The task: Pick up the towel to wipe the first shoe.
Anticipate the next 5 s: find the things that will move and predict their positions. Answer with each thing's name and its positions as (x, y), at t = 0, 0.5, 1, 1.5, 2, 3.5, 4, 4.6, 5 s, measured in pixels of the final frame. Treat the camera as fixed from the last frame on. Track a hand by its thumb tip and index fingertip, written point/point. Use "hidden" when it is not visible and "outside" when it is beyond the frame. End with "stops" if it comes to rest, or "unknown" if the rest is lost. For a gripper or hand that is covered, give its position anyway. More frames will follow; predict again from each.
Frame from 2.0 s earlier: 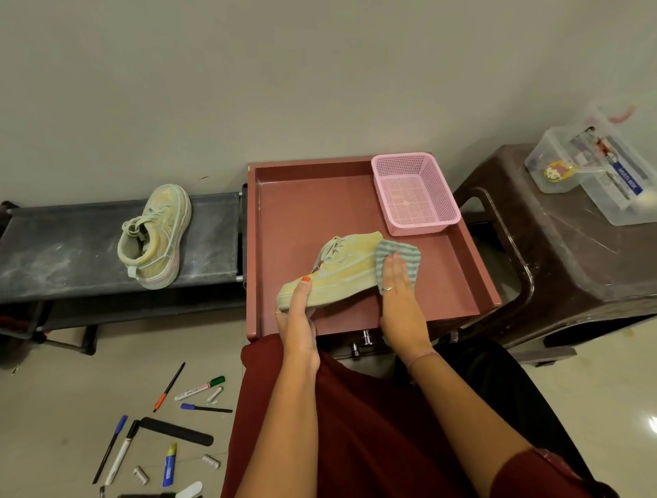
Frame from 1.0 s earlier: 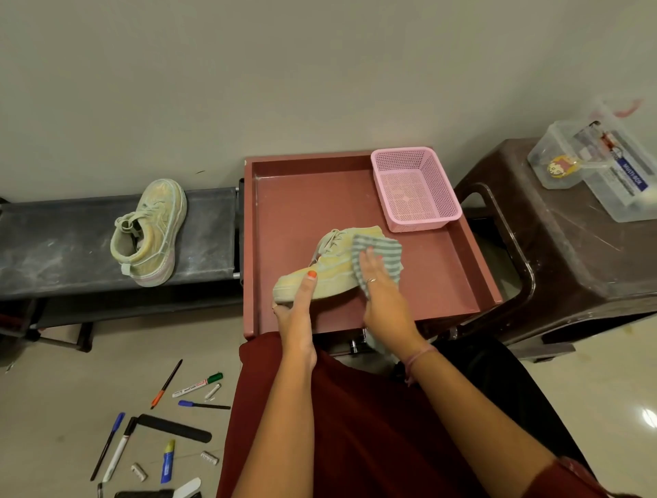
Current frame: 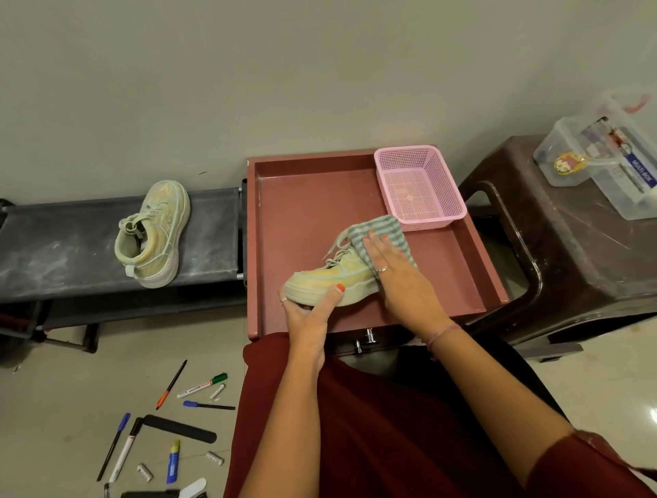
green striped towel: (380, 242) (370, 260) (355, 259) (368, 249) (375, 237) (377, 254) (385, 265) (393, 260) (395, 251)
left hand: (342, 293)/(311, 277) (340, 293)/(307, 275) (347, 295)/(311, 276) (346, 294)/(311, 276) (343, 289)/(306, 274) (323, 289)/(294, 276) (325, 285)/(296, 276) stops
right hand: (394, 277)/(369, 235) (378, 298)/(362, 248) (381, 300)/(345, 252) (394, 286)/(366, 239) (395, 282)/(373, 231) (392, 293)/(369, 243) (381, 303)/(368, 250) (378, 287)/(373, 253) (375, 268)/(369, 234)

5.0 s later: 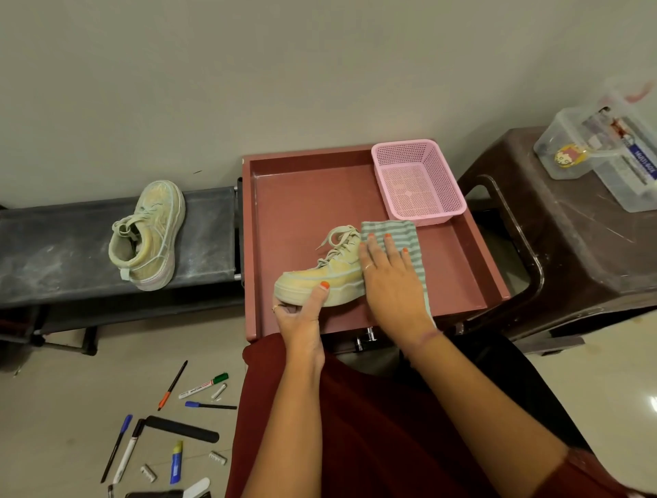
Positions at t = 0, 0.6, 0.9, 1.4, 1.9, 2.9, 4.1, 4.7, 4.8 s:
pale yellow-green sneaker: (340, 272) (334, 274) (330, 274) (343, 266) (339, 266) (344, 264) (333, 259) (337, 267) (333, 265)
green striped towel: (394, 249) (372, 253) (367, 260) (398, 271) (399, 266) (397, 263) (358, 276) (387, 264) (369, 277)
left hand: (328, 286)/(295, 279) (324, 285)/(293, 277) (321, 283)/(296, 275) (316, 287)/(299, 277) (315, 285)/(300, 279) (315, 286)/(301, 285) (310, 282)/(299, 287) (316, 282)/(301, 286) (315, 282)/(303, 287)
right hand: (374, 266)/(368, 232) (386, 298)/(354, 250) (358, 314)/(343, 259) (410, 285)/(395, 234) (382, 302)/(380, 247) (405, 269)/(382, 220) (370, 313)/(347, 273) (375, 292)/(373, 261) (362, 307)/(355, 266)

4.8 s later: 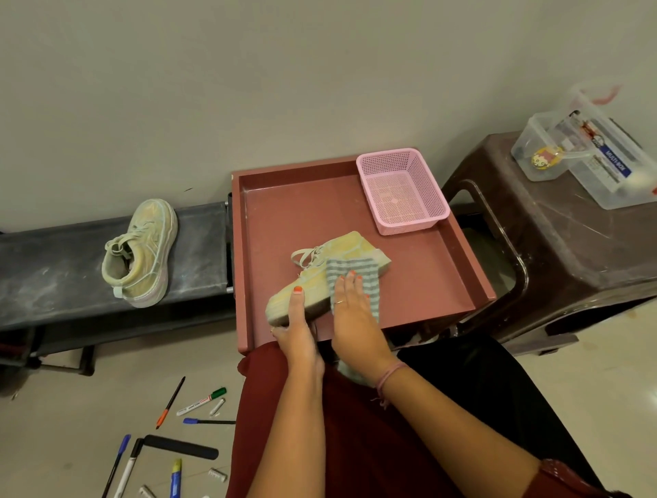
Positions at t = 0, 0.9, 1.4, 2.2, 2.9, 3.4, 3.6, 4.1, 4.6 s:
pale yellow-green sneaker: (320, 274) (332, 274) (327, 275) (336, 272) (317, 304) (346, 270) (374, 272) (352, 300) (341, 296)
green striped towel: (355, 283) (392, 276) (373, 266) (390, 294) (388, 302) (416, 289) (433, 282) (371, 258) (373, 261)
left hand: (303, 291)/(293, 296) (305, 295)/(288, 301) (306, 296)/(288, 298) (318, 275)/(285, 240) (367, 316)/(372, 281) (366, 304)/(355, 237) (382, 319)/(363, 235) (376, 327)/(356, 243) (381, 317)/(350, 249)
right hand: (349, 313)/(341, 273) (395, 275)/(381, 240) (386, 295)/(365, 253) (388, 303)/(390, 259) (388, 303)/(375, 264) (423, 294)/(407, 246) (434, 281)/(418, 229) (404, 308)/(353, 279) (382, 316)/(336, 296)

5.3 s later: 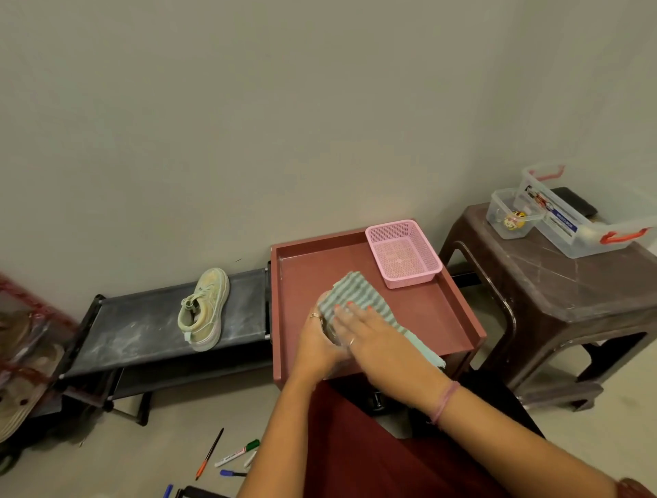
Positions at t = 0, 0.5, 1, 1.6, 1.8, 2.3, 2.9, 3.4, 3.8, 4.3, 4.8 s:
pale yellow-green sneaker: (330, 327) (341, 326) (332, 337) (340, 333) (334, 330) (315, 311) (331, 331) (333, 327) (321, 334) stops
green striped towel: (359, 302) (353, 308) (353, 309) (365, 325) (364, 322) (348, 318) (368, 362) (359, 313) (362, 348) (363, 349) (373, 328)
left hand: (355, 337)/(348, 305) (363, 361)/(334, 303) (355, 376)/(332, 309) (356, 375)/(333, 310) (351, 372)/(329, 306) (346, 361)/(325, 307) (344, 372)/(316, 308) (348, 365)/(323, 297) (328, 370)/(304, 301) (329, 378)/(316, 312) (322, 377)/(299, 320)
right hand: (358, 352)/(339, 334) (377, 334)/(337, 289) (368, 355)/(337, 304) (381, 359)/(356, 309) (372, 361)/(347, 315) (346, 357)/(323, 335) (367, 366)/(349, 320) (373, 352)/(344, 308) (356, 362)/(341, 313) (367, 356)/(350, 308) (391, 361)/(365, 312)

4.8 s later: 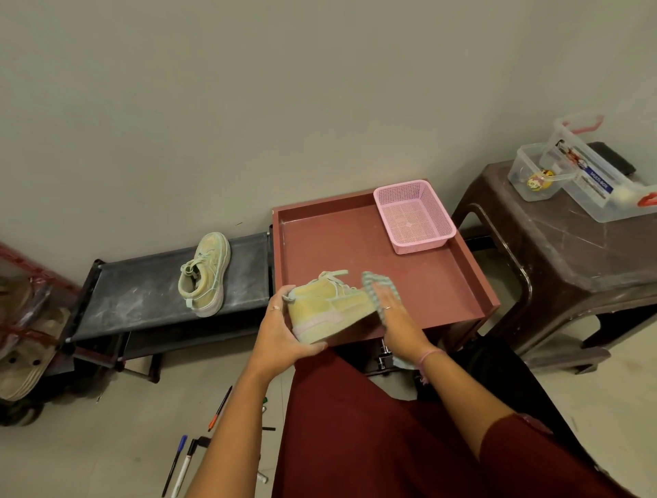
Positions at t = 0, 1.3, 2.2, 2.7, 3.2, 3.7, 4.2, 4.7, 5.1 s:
pale yellow-green sneaker: (328, 307) (331, 314) (330, 306) (323, 301) (337, 299) (342, 301) (336, 314) (338, 312) (341, 309)
green striped towel: (381, 297) (368, 311) (371, 288) (356, 296) (375, 273) (379, 277) (361, 287) (364, 285) (362, 274)
left hand: (328, 348)/(303, 289) (333, 355)/(314, 299) (344, 343)/(309, 297) (349, 330)/(308, 292) (357, 335)/(311, 290) (325, 312)/(321, 312) (326, 327)/(321, 329) (327, 322)/(321, 323) (333, 318)/(326, 322)
right hand: (400, 330)/(373, 280) (361, 333)/(350, 287) (385, 325)/(366, 277) (369, 332)/(343, 284) (398, 304)/(366, 264) (393, 291)/(364, 257) (377, 309)/(353, 274) (374, 302)/(358, 271) (354, 289)/(349, 262)

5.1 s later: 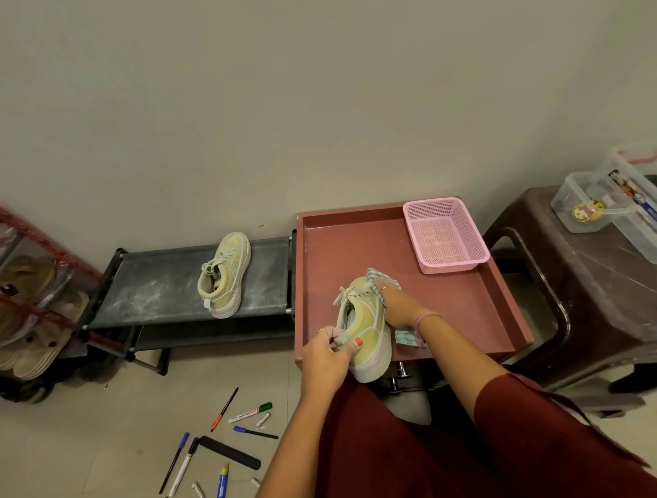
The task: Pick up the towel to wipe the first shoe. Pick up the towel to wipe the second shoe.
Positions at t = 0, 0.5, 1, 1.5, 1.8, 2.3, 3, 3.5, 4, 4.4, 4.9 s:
pale yellow-green sneaker: (364, 329) (346, 310) (265, 271) (262, 261) (265, 263) stops
pale yellow-green sneaker: (225, 274) (225, 274) (225, 274) (225, 274) (225, 274) (225, 274) (226, 271) (212, 262) (348, 295) (408, 321) (407, 312)
green striped towel: (387, 293) (403, 362) (380, 317) (376, 315) (375, 320) (372, 322) (372, 323) (384, 327) (437, 341) (463, 353) (433, 288)
left hand: (357, 339)/(349, 343) (336, 333)/(330, 330) (264, 300)/(259, 300) (258, 281)/(255, 280) (262, 289)/(259, 289) (238, 316)/(213, 288) (201, 287)/(209, 280) (189, 234)/(196, 233) (335, 266)/(346, 269) (401, 292)/(409, 303) (426, 303)/(413, 270)
right hand: (377, 307)/(373, 278) (405, 355)/(377, 320) (386, 323)/(374, 291) (377, 316)/(371, 293) (375, 320)/(370, 296) (372, 321)/(369, 299) (373, 324)/(369, 301) (390, 330)/(380, 306) (442, 346)/(429, 302) (460, 357)/(447, 302) (439, 330)/(424, 273)

